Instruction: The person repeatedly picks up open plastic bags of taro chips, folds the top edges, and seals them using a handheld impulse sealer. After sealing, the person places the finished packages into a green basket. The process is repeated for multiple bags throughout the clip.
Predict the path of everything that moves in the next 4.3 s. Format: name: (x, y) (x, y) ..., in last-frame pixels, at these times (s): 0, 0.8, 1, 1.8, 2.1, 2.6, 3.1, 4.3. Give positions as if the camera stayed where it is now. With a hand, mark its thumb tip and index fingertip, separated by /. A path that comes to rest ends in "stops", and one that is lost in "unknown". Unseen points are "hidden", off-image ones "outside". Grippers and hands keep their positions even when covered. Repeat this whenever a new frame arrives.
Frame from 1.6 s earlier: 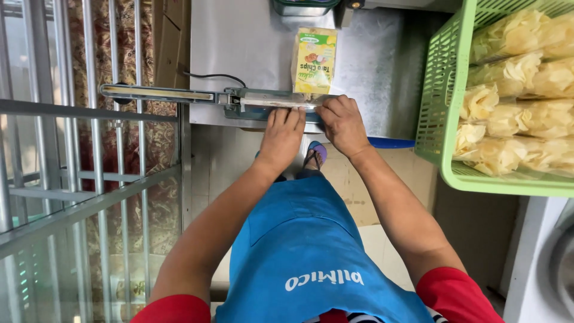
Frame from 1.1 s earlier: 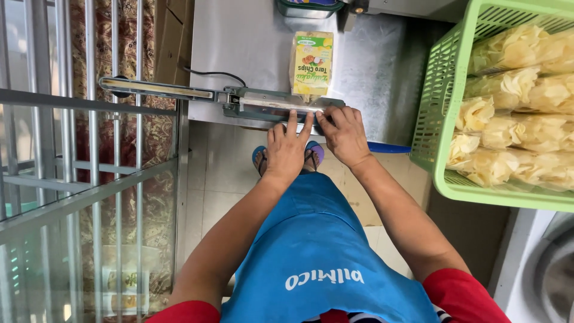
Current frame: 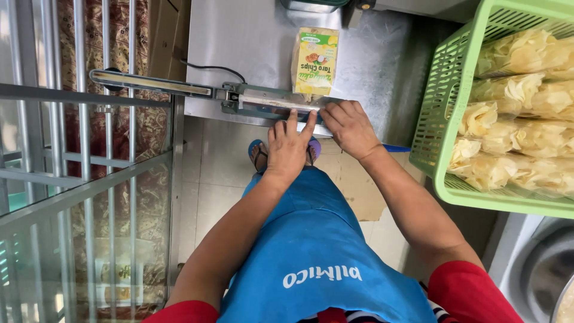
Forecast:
blue-grey impulse sealer with hinged arm: (252, 101) (252, 101) (252, 101) (256, 102) (257, 107) (265, 105) stops
right hand: (326, 119)/(322, 113) (325, 121)/(320, 116) (320, 122)/(314, 118) (207, 108)/(200, 77) (355, 101)/(322, 82) (329, 78)/(342, 91) (330, 78)/(340, 90) (337, 80)/(341, 94)

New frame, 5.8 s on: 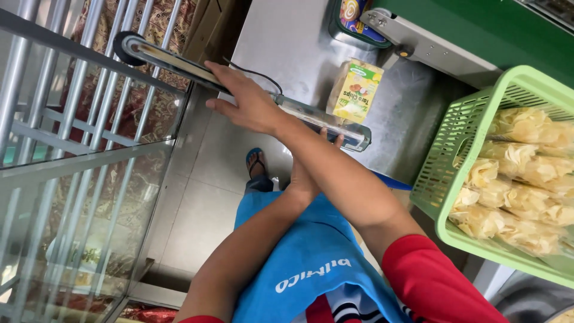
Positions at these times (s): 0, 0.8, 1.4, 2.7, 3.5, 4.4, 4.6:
left hand: (323, 158)/(335, 141) (346, 108)/(337, 85) (375, 105)/(340, 69) (371, 105)/(334, 70) (371, 105)/(331, 69) (365, 98)/(332, 64) (366, 98)/(330, 64)
right hand: (211, 102)/(208, 62) (349, 140)/(353, 132) (355, 136)/(351, 134) (359, 134)/(352, 129) (359, 132)/(354, 128) (336, 128)/(336, 125) (336, 127)/(336, 124)

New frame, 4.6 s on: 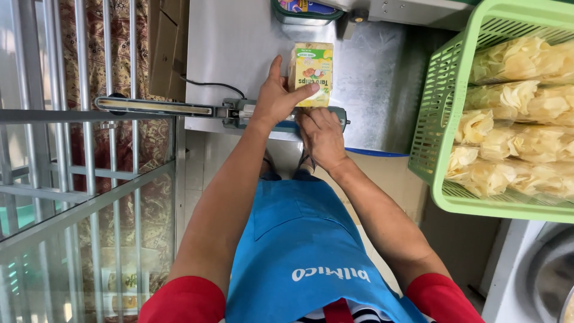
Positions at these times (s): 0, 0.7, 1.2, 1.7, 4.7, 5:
taro chips bag with yellow-green label: (312, 75) (311, 75) (314, 74) (319, 63) hidden hidden
left hand: (315, 86)/(277, 57) (315, 86)/(276, 56) (317, 86)/(277, 55) (329, 70)/(282, 46) unknown
right hand: (301, 121)/(300, 118) (296, 120)/(297, 117) (303, 116)/(304, 115) (314, 113)/(316, 110) (486, 131)/(508, 122) (509, 131)/(501, 132)

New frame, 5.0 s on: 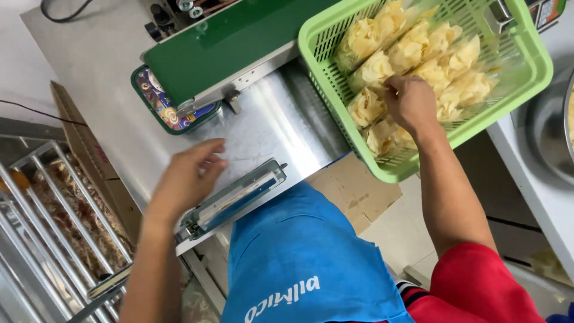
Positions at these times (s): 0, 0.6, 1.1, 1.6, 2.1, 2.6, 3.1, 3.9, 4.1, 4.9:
taro chips bag with yellow-green label: (368, 106) (320, 46) (197, 33) (200, 35) (203, 27) (197, 35) (199, 35) (185, 23) (182, 28) (200, 52)
left hand: (222, 166)/(224, 143) (309, 114)/(269, 57) (227, 63)/(166, 26) (231, 57)/(146, 17) (222, 57)/(165, 39) (224, 55)/(161, 38) (207, 58)/(163, 37) (191, 48)/(174, 39) (187, 47)/(175, 40) (201, 57)/(195, 58)
right hand: (389, 91)/(386, 95) (336, 8)/(340, 3) (238, 60)/(227, 16) (208, 72)/(211, 10) (213, 73)/(216, 25) (212, 72)/(207, 23) (213, 64)/(217, 22) (206, 39)/(202, 16) (204, 33)/(196, 17) (210, 55)/(209, 47)

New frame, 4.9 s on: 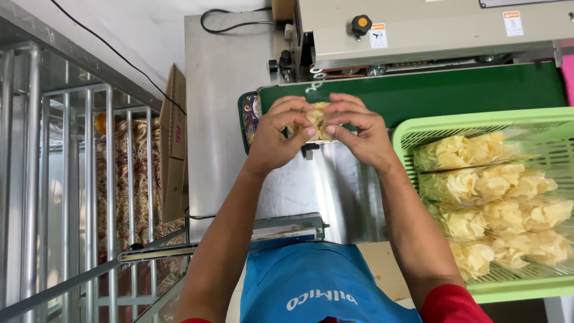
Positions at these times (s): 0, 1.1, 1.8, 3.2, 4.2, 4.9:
taro chips bag with yellow-green label: (316, 122) (319, 114) (324, 114) (326, 120) (325, 110) (325, 118)
left hand: (316, 129)/(311, 127) (315, 103)/(313, 97) (322, 111)/(308, 107) (322, 106)/(320, 99) (312, 100)/(317, 97) (317, 103)/(321, 99)
right hand: (323, 129)/(326, 123) (327, 113)/(331, 107) (331, 108)/(335, 103) (335, 110)/(338, 99) (340, 100)/(343, 95) (343, 100)/(339, 96)

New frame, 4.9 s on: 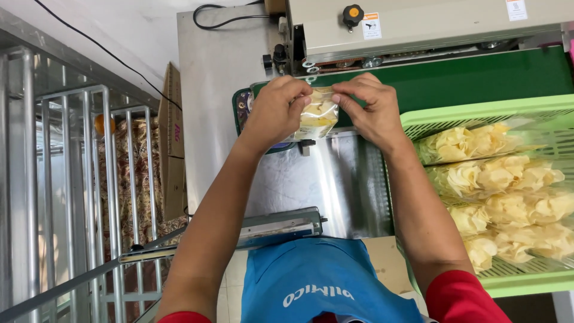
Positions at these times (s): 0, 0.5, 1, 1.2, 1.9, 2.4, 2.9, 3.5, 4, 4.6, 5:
taro chips bag with yellow-green label: (317, 113) (320, 123) (299, 186) (286, 197) (276, 238) (276, 253) (280, 208) (282, 184) (284, 189) (284, 185) (287, 185)
left hand: (308, 97)/(312, 94) (313, 115)/(311, 108) (289, 171)/(287, 169) (280, 185)/(277, 183) (272, 227)/(273, 227) (274, 244)/(274, 237) (279, 193)/(275, 190) (286, 215)/(287, 214) (279, 221)/(284, 220) (274, 215)/(279, 214) (274, 218)/(279, 216)
right hand: (334, 94)/(330, 89) (339, 109)/(335, 111) (312, 168)/(307, 169) (298, 184)/(295, 185) (288, 233)/(280, 230) (288, 243)/(278, 238) (284, 196)/(280, 196) (300, 212)/(297, 213) (296, 220)/(294, 218) (293, 215)/(292, 213) (293, 220)/(291, 218)

